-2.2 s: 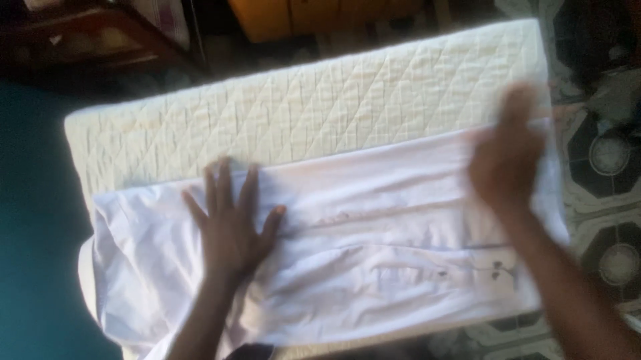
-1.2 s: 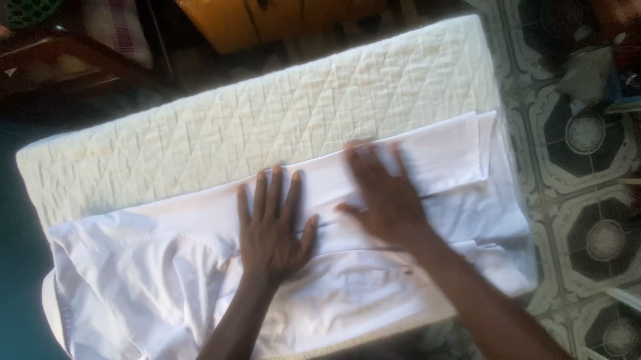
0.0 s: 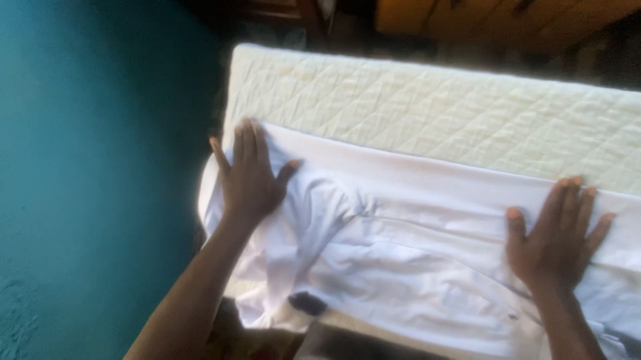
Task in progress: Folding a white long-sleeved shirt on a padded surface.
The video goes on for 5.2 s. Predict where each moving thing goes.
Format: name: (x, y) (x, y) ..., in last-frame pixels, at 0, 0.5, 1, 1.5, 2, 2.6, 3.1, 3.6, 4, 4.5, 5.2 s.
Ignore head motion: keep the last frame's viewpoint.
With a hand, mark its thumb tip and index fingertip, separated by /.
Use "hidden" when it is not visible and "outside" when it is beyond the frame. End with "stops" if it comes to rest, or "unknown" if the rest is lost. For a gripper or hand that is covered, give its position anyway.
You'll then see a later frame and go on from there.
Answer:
white long-sleeved shirt: (411, 250) (419, 250) (422, 242) (428, 247) (412, 270) (378, 293) (340, 351) (372, 278) (353, 318) (346, 312) (373, 310)
left hand: (299, 162)/(257, 125) (277, 155)/(254, 122) (255, 129)/(245, 126) (248, 135)/(232, 129) (306, 314)/(278, 306) (278, 359)/(279, 334) outside/(289, 346) (285, 329)/(299, 302) outside outside outside
right hand: (511, 209)/(566, 180) (516, 207)/(571, 178) (519, 201)/(572, 169) (523, 203)/(577, 170) (436, 259)/(451, 246) outside outside outside outside outside outside

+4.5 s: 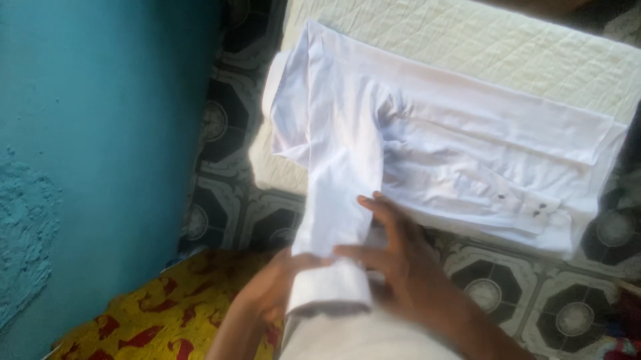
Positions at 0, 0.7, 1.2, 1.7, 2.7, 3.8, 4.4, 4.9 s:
white long-sleeved shirt: (426, 140) (444, 143) (456, 137) (451, 145) (455, 143) (441, 149) (451, 148) (450, 148)
left hand: (325, 262)/(334, 254) (301, 209)/(319, 234) (393, 68)/(375, 66) (377, 52)/(366, 52) (446, 144)/(429, 81) (328, 30)/(325, 29) (321, 27)/(316, 23) (311, 11)/(306, 21)
right hand: (356, 280)/(341, 239) (355, 260)/(347, 239) (548, 155)/(558, 146) (578, 169)/(582, 165) (503, 145)/(541, 124) (559, 165)/(585, 166) (545, 145)/(586, 134) (544, 146)/(582, 135)

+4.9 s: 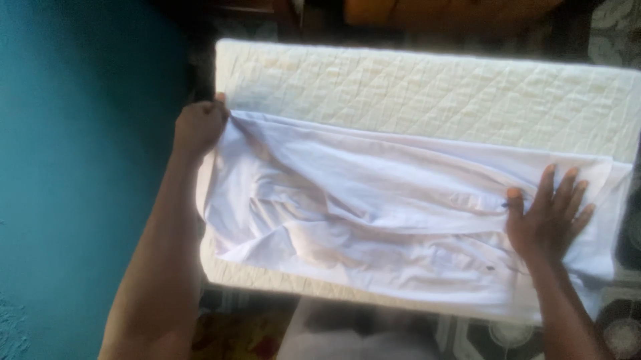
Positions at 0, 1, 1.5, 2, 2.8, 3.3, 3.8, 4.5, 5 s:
white long-sleeved shirt: (406, 215) (406, 207) (393, 217) (415, 248) (400, 288) outside (359, 347) (377, 259) (391, 251)
left hand: (227, 105)/(228, 114) (320, 156)/(290, 117) (279, 217)/(279, 215) (299, 281)/(296, 264) outside/(381, 319) outside (323, 285)/(322, 266) (274, 272)/(264, 248) (246, 270)/(251, 251)
right hand: (513, 189)/(555, 167) (515, 184)/(558, 162) (543, 244)/(564, 237) (530, 296)/(586, 285) outside/(421, 333) outside outside (485, 98)/(532, 79) (542, 159)/(541, 137)

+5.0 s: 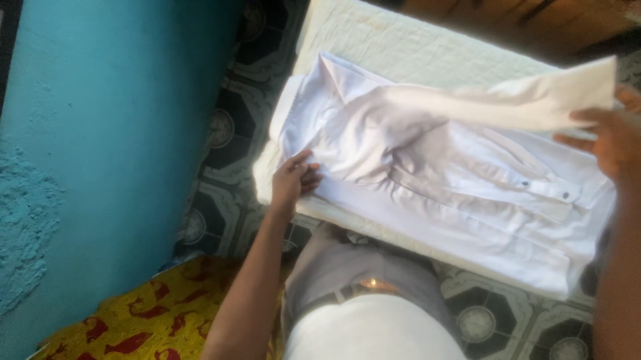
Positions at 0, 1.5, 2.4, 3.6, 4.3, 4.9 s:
white long-sleeved shirt: (436, 170) (425, 177) (434, 173) (435, 164) (422, 174) (432, 169)
left hand: (303, 165)/(308, 154) (292, 173)/(300, 171) (384, 155)/(377, 153) (428, 224)/(437, 169) (492, 255)/(495, 240) (466, 219)/(470, 213)
right hand: (579, 112)/(581, 97) (530, 241)/(530, 225) (531, 238)/(548, 227) (444, 220)/(480, 196) (527, 265)/(539, 258) (526, 261)/(534, 259)

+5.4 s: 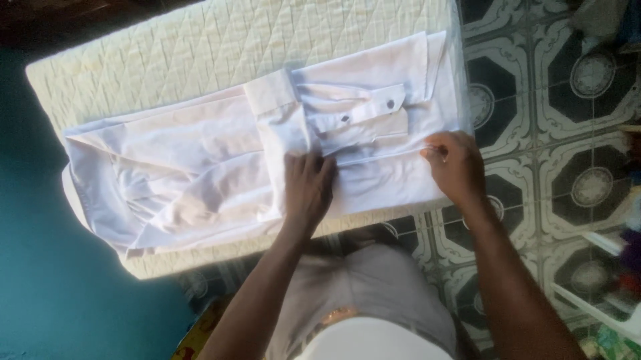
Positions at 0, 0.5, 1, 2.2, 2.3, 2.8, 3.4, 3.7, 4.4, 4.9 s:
white long-sleeved shirt: (265, 150) (265, 159) (262, 161) (260, 165) (259, 168) (261, 167) (261, 161) (267, 164) (262, 161) (261, 160)
left hand: (329, 171)/(332, 162) (357, 219)/(355, 188) (357, 219)/(354, 188) (230, 210)/(227, 207) (196, 186)/(194, 186) (218, 216)/(215, 207) (233, 215)/(226, 209) (242, 234)/(218, 210) (236, 245)/(221, 234) (308, 234)/(288, 203)
right hand: (424, 155)/(430, 145) (442, 191)/(457, 183) (445, 195)/(457, 193) (398, 202)/(426, 163) (396, 202)/(425, 163) (397, 202)/(426, 165) (399, 200)/(429, 163) (400, 201)/(431, 162) (389, 205)/(414, 169) (408, 204)/(427, 167)

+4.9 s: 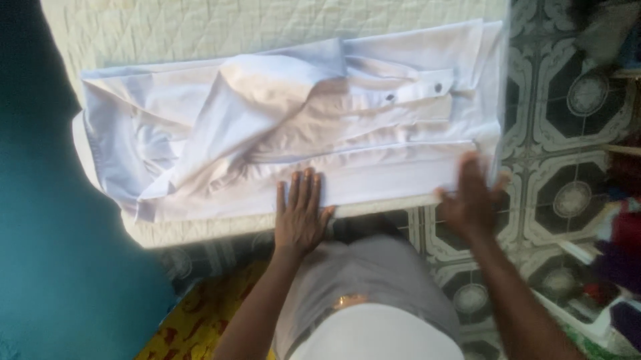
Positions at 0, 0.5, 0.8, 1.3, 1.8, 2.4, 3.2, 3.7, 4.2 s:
white long-sleeved shirt: (295, 130) (292, 123) (305, 125) (302, 123) (298, 119) (305, 123) (308, 130) (313, 119) (324, 116)
left hand: (334, 210)/(317, 176) (332, 205)/(315, 171) (334, 202)/(319, 171) (297, 159)/(288, 155) (287, 161)/(285, 154) (319, 179)/(319, 167) (357, 199)/(342, 167) (314, 208)/(285, 174) (234, 213)/(176, 193)
right hand: (435, 192)/(461, 157) (387, 185)/(403, 146) (451, 158)/(489, 132) (448, 145)/(449, 142) (456, 138)/(460, 139) (423, 155)/(427, 142) (388, 186)/(406, 154) (428, 176)/(456, 138) (436, 173)/(470, 133)

